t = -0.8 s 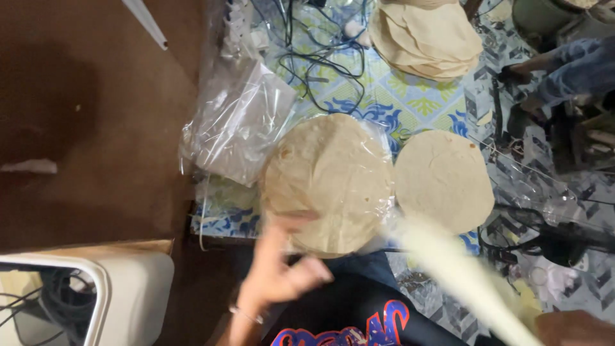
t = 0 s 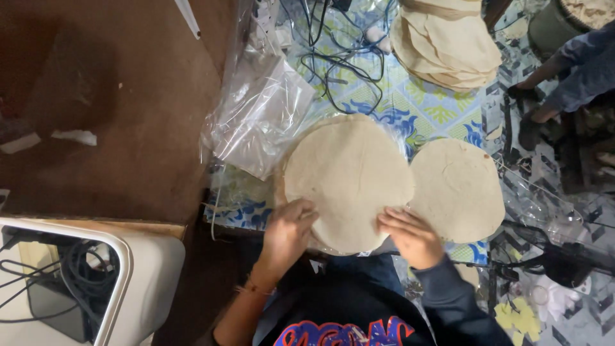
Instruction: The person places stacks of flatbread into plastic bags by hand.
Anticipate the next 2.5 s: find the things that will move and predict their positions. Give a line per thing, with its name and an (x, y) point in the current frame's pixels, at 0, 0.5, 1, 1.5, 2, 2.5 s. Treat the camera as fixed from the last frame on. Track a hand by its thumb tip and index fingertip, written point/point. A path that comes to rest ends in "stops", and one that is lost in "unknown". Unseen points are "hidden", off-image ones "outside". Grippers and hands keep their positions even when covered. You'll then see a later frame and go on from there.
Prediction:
clear plastic bag: (259, 115) (259, 115) (266, 109) (360, 154) (351, 179) (365, 212)
left hand: (308, 225)/(317, 212) (287, 184)/(292, 168) (234, 119)/(234, 114) (355, 212)/(358, 200) (364, 229)/(362, 215) (309, 196)/(309, 189)
right hand: (397, 227)/(388, 224) (401, 238)/(399, 225) (410, 233)/(408, 227) (375, 219)/(379, 198) (392, 220)/(386, 218) (428, 227)/(439, 229)

